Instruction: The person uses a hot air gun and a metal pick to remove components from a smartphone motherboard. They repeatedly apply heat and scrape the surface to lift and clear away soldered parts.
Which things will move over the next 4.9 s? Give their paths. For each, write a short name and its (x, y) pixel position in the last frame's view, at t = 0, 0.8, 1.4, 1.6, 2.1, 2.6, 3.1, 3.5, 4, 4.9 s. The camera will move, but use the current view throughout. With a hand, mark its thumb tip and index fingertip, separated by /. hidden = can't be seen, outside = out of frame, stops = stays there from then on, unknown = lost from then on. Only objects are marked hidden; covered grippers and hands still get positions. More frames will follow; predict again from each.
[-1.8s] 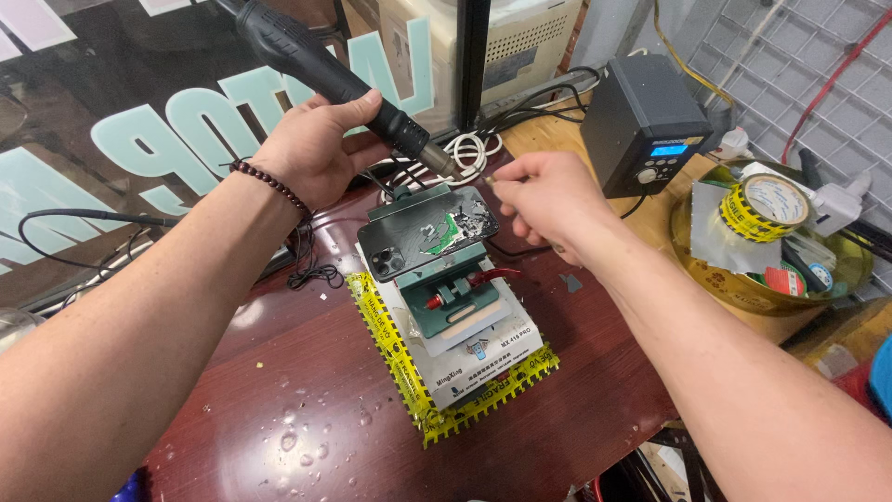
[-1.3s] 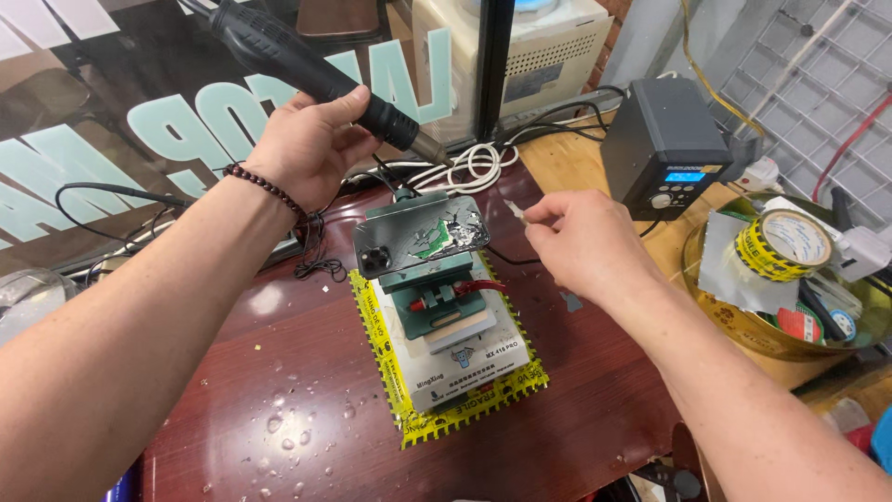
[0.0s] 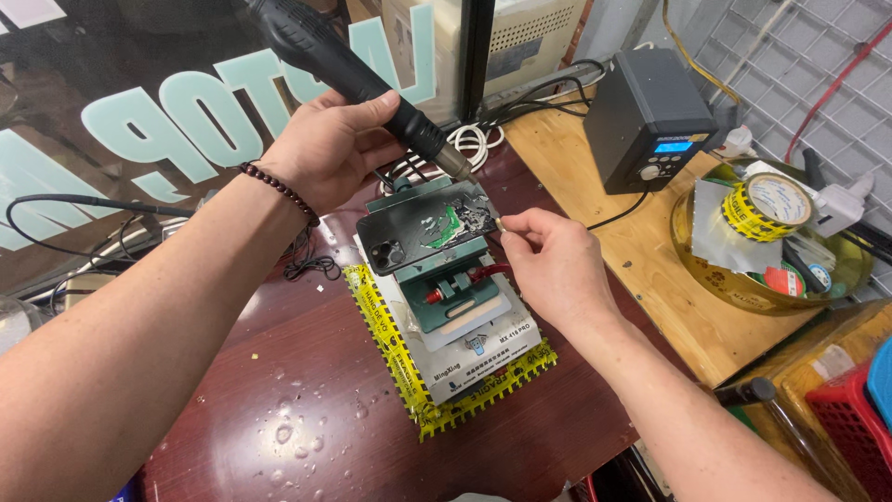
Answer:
black hot air gun: (355, 81) (350, 81) (340, 76) (339, 75) (351, 88) (350, 79) (351, 77) (320, 74) (354, 82) (345, 76)
thin metal pick: (499, 224) (508, 212) (514, 190) (502, 213) (504, 211) (497, 206) (491, 206) (498, 211) (487, 212) (479, 209)
left hand: (391, 95)/(393, 101) (384, 99)/(388, 101) (382, 95)/(384, 97) (376, 94)/(379, 96) (382, 106)/(387, 107) (384, 96)/(388, 93) (381, 93)/(383, 87) (359, 82)/(358, 90) (382, 91)/(382, 97) (373, 87)/(377, 93)
right hand: (505, 235)/(503, 225) (524, 223)/(510, 214) (520, 207)/(508, 195) (516, 224)/(505, 209) (524, 224)/(510, 213) (517, 217)/(507, 205) (509, 211)/(509, 218) (509, 222)/(514, 224) (495, 224)/(505, 228) (488, 219)/(492, 226)

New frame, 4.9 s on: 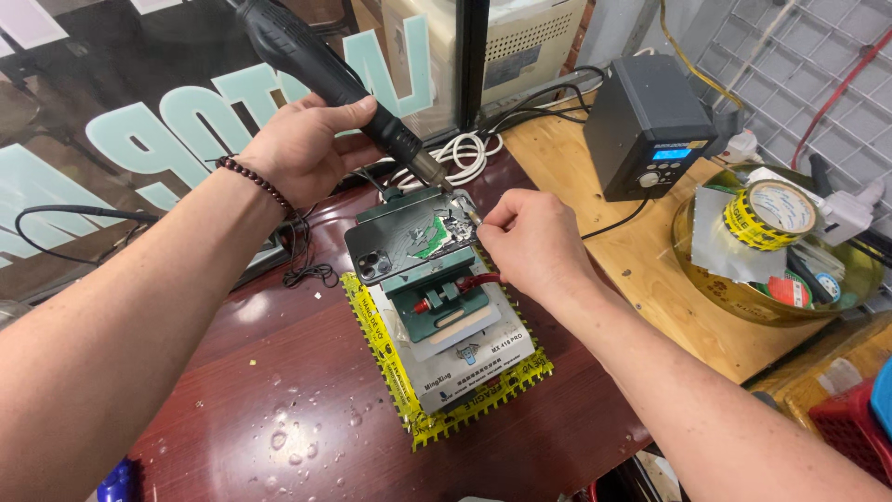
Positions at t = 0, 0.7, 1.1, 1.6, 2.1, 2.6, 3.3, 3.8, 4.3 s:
black hot air gun: (340, 88) (338, 89) (326, 84) (316, 99) (304, 108) (296, 99) (286, 103) (310, 100) (313, 95)
thin metal pick: (474, 218) (495, 195) (488, 214) (482, 219) (467, 221) (482, 213) (489, 196) (471, 219) (481, 190)
left hand: (367, 98)/(372, 104) (374, 96)/(373, 102) (357, 92)/(362, 96) (356, 122)/(356, 119) (343, 124)/(342, 124) (329, 106)/(328, 110) (331, 119)/(329, 116) (350, 123)/(349, 121) (352, 102)/(353, 102)
right hand: (482, 228)/(486, 234) (507, 206)/(512, 213) (501, 227)/(507, 230) (498, 231)/(505, 227) (479, 218)/(482, 223) (498, 224)/(494, 220) (498, 204)/(495, 198) (484, 224)/(485, 223) (492, 205)/(491, 210)

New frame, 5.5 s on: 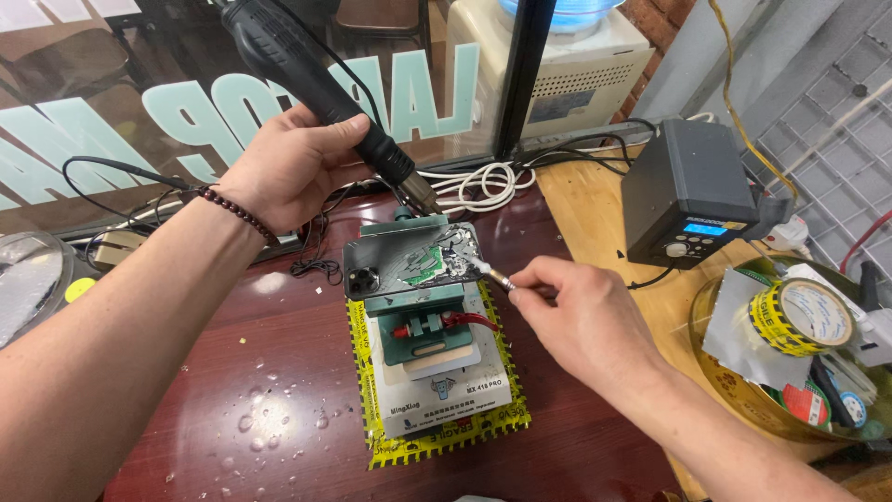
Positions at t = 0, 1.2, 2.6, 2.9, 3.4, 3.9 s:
black hot air gun: (326, 102) (376, 108) (367, 109) (369, 112) (375, 113) (376, 110)
left hand: (358, 117)/(362, 118) (400, 122)/(404, 123) (391, 128)/(401, 126) (393, 132)/(402, 129) (399, 133)/(407, 132) (399, 128)/(408, 128)
right hand: (514, 291)/(518, 287) (493, 289)/(496, 293) (525, 286)/(523, 285) (507, 305)/(503, 310) (498, 295)/(494, 304) (494, 286)/(490, 295)

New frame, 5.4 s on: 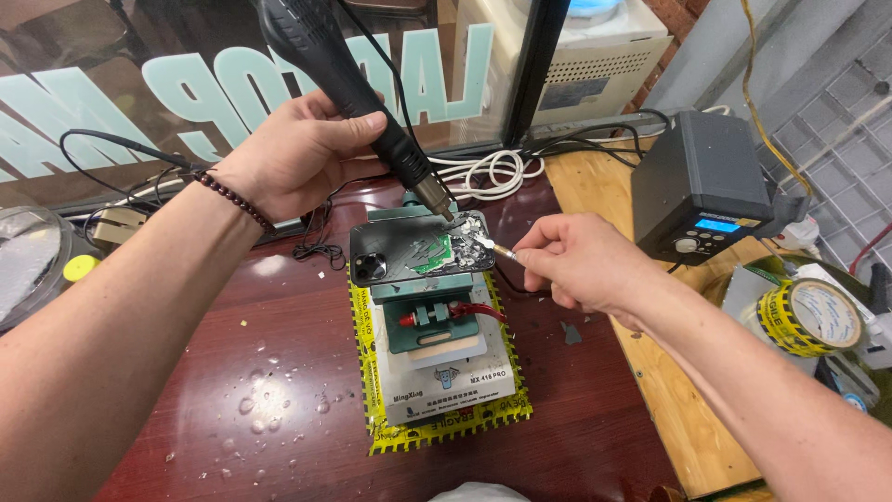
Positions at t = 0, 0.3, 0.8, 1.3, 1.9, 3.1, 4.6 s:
thin metal pick: (505, 251) (498, 246) (507, 238) (488, 237) (494, 244) (483, 240) (487, 243)
left hand: (378, 118)/(386, 117) (380, 125)/(383, 125) (362, 116)/(368, 114) (363, 123)/(370, 118) (364, 104)/(370, 103) (377, 115)/(380, 114) (369, 118)/(374, 114)
right hand: (519, 260)/(518, 265) (515, 251)/(512, 255) (525, 237)/(527, 244) (503, 236)/(506, 244) (511, 249)/(514, 259) (495, 250)/(509, 265) (504, 248)/(510, 252)

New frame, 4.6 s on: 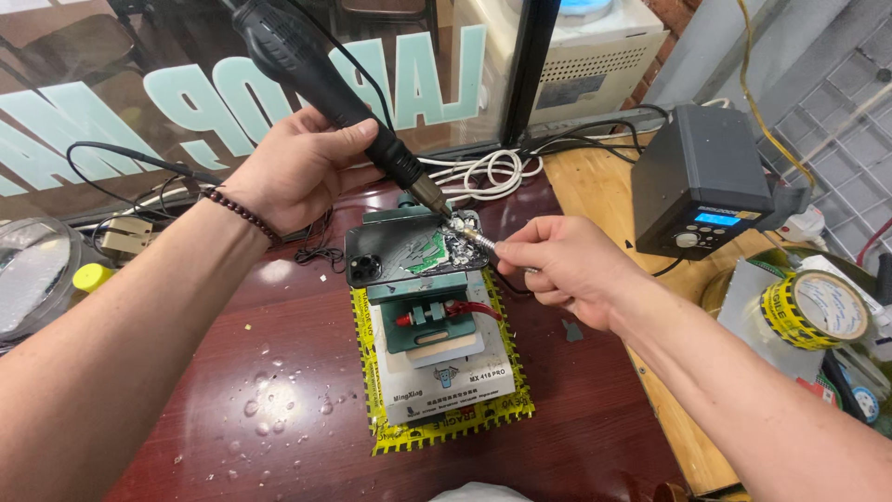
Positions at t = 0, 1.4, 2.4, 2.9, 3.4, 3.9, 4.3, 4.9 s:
black hot air gun: (336, 103) (316, 93) (297, 106) (310, 110) (307, 102) (317, 106) (320, 105) (333, 112)
left hand: (364, 122)/(369, 118) (346, 111)/(350, 106) (329, 125)/(336, 118) (344, 132)/(349, 122) (338, 123)/(347, 120) (347, 127)/(355, 119) (355, 128)/(361, 123) (363, 127)/(370, 129)

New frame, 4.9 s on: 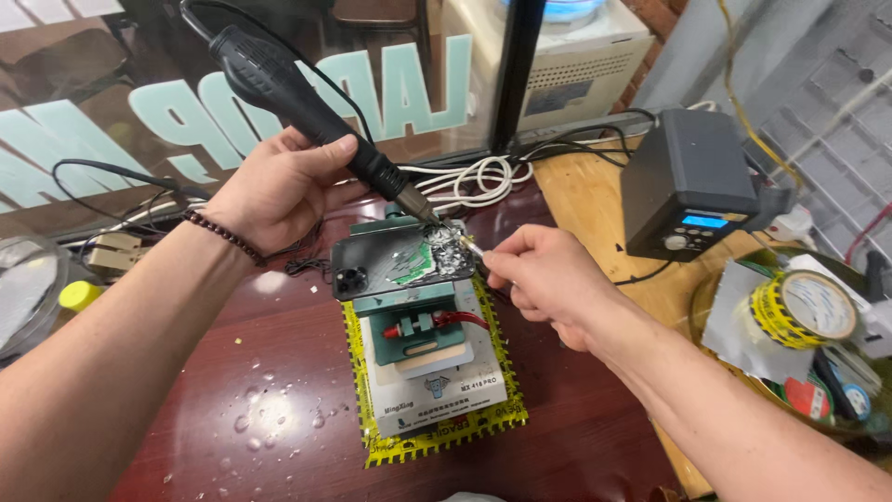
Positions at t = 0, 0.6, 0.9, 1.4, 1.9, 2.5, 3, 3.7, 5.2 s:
black hot air gun: (318, 123) (374, 102) (384, 97) (385, 101) (385, 102) (372, 100) (365, 101) (364, 102) (327, 101)
thin metal pick: (475, 250) (508, 274) (505, 273) (492, 274) (491, 266) (505, 250) (509, 228) (492, 219) (491, 198)
left hand: (349, 137)/(356, 139) (396, 110)/(405, 119) (408, 111)/(417, 118) (410, 118)/(418, 122) (410, 114)/(416, 118) (397, 116)/(401, 116) (389, 116)/(397, 116) (385, 113)/(389, 115) (349, 110)/(353, 103)
right hand: (492, 255)/(498, 257) (513, 297)/(510, 273) (510, 296)/(507, 276) (491, 289)/(498, 268) (491, 282)/(491, 264) (515, 269)/(509, 246) (531, 239)/(511, 223) (524, 227)/(496, 216) (515, 211)/(490, 200)

